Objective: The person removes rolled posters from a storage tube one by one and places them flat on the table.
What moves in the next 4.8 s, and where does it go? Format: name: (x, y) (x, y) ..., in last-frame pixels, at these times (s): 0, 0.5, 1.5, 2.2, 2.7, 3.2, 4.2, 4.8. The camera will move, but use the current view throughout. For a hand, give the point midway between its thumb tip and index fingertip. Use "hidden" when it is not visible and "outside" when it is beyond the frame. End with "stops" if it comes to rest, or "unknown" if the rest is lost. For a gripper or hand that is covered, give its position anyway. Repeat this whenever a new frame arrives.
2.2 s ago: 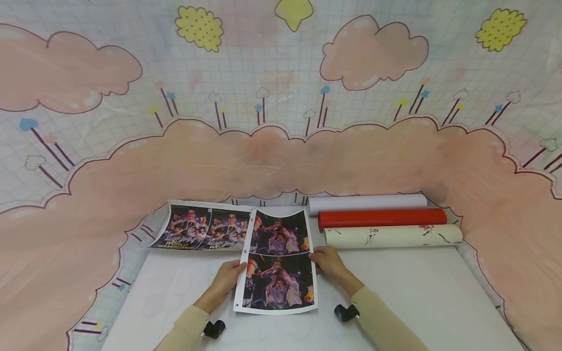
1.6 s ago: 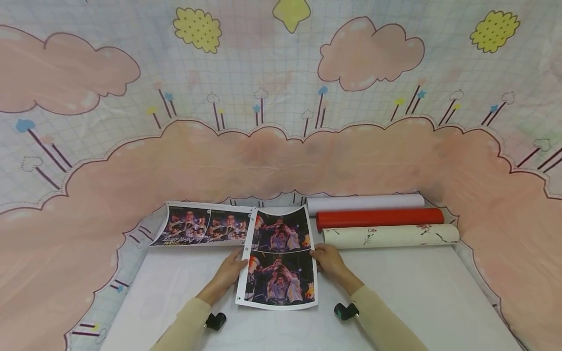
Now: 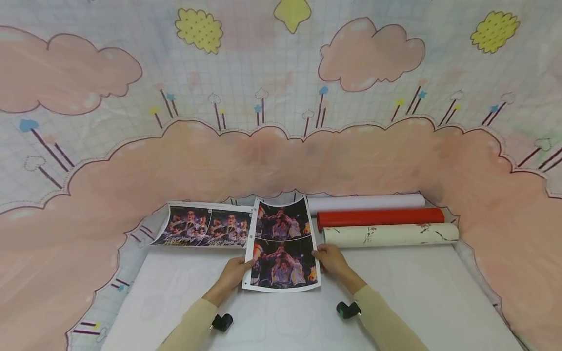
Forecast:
left hand: (249, 261) (245, 266) (250, 253) (276, 227) (283, 215) (283, 222) (287, 228) (287, 232)
right hand: (307, 253) (309, 254) (329, 249) (341, 222) (344, 206) (346, 203) (342, 201) (339, 202)

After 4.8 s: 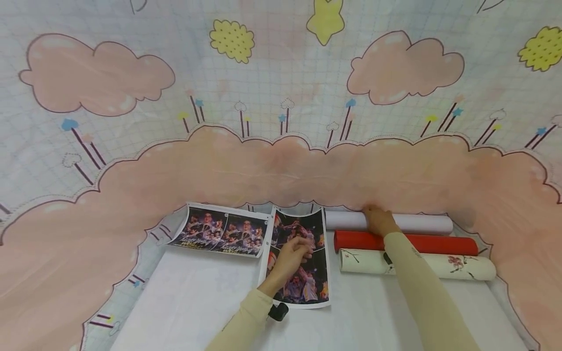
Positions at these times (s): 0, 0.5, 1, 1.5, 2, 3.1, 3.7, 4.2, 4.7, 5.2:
white tube: (389, 222) (391, 219) (399, 217) (401, 222) (402, 228) (394, 237) (391, 244) (386, 248) stops
left hand: (303, 243) (306, 246) (305, 248) (308, 237) (320, 215) (314, 220) (297, 228) (289, 244) (291, 251) (291, 252)
right hand: (359, 216) (359, 212) (367, 211) (368, 215) (368, 223) (366, 233) (358, 240) (350, 245) stops

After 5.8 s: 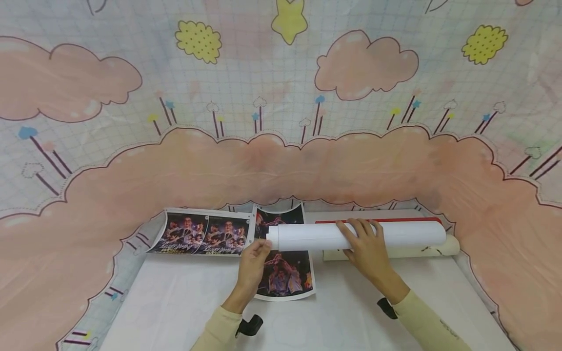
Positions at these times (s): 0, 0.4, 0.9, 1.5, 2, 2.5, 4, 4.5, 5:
white tube: (362, 235) (363, 236) (369, 237) (379, 237) (387, 239) (394, 240) (401, 265) (397, 259) (394, 251)
poster with two purple team photos: (273, 237) (271, 237) (267, 238) (264, 236) (261, 236) (255, 238) (229, 231) stops
cream floral tube: (392, 252) (392, 252) (392, 252) (392, 252) (392, 252) (392, 252) (392, 252) (385, 239) (382, 230)
left hand: (267, 244) (260, 243) (246, 241) (227, 240) (210, 239) (191, 243) (169, 247) stops
right hand: (334, 237) (336, 237) (341, 237) (352, 236) (361, 238) (368, 239) (376, 264) (372, 259) (371, 249)

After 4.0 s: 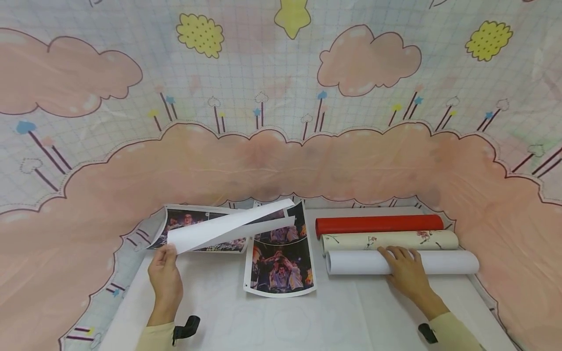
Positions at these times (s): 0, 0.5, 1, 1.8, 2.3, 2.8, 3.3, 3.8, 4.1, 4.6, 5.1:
white tube: (402, 262) (398, 257) (395, 248) (390, 238) stops
poster with two purple team photos: (230, 228) (230, 228) (230, 229) (232, 228) (233, 229) (254, 232) (280, 245) (290, 250) (293, 252) (298, 256) (291, 257)
red tube: (379, 224) (378, 221) (375, 212) (372, 206) stops
cream floral tube: (390, 241) (389, 236) (384, 228) (381, 220) stops
left hand: (170, 244) (170, 244) (169, 245) (172, 245) (174, 246) (192, 246) (220, 247) (231, 248) (233, 249) (231, 250) (236, 245)
right hand: (377, 261) (373, 257) (371, 246) (367, 236) (366, 235) (354, 229) (328, 242) (323, 250) (326, 251) (334, 243) (333, 244)

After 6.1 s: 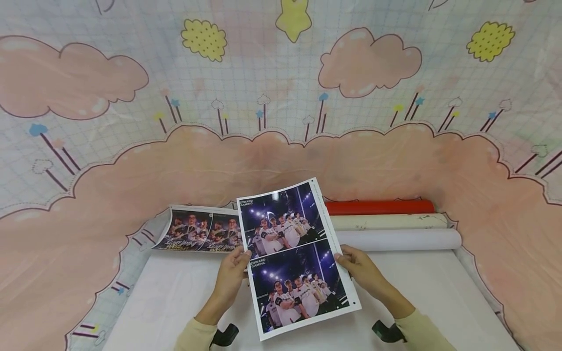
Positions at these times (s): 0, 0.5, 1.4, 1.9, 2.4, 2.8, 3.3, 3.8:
poster with two purple team photos: (292, 252) (297, 247) (299, 254) (286, 259) (273, 260) (262, 264) (255, 267) (290, 261)
left hand: (248, 250) (259, 263) (256, 254) (244, 257) (231, 260) (219, 260) (211, 262) (246, 265)
right hand: (326, 253) (328, 248) (328, 249) (315, 256) (305, 258) (294, 268) (289, 267) (323, 257)

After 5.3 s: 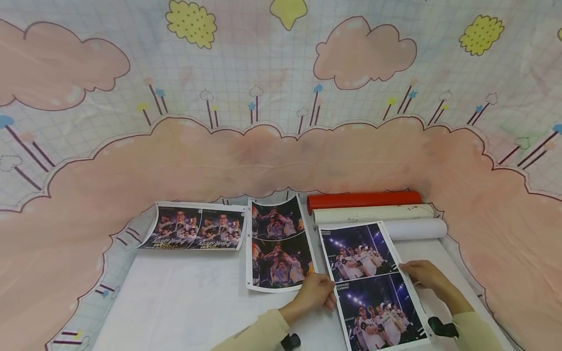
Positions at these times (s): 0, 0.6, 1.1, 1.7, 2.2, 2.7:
poster with two purple team photos: (369, 278) (371, 280) (369, 273) (374, 298) (370, 298) (368, 294)
left hand: (330, 289) (333, 287) (335, 299) (338, 326) (331, 323) (328, 318)
right hand: (394, 267) (398, 271) (397, 264) (404, 291) (403, 291) (398, 279)

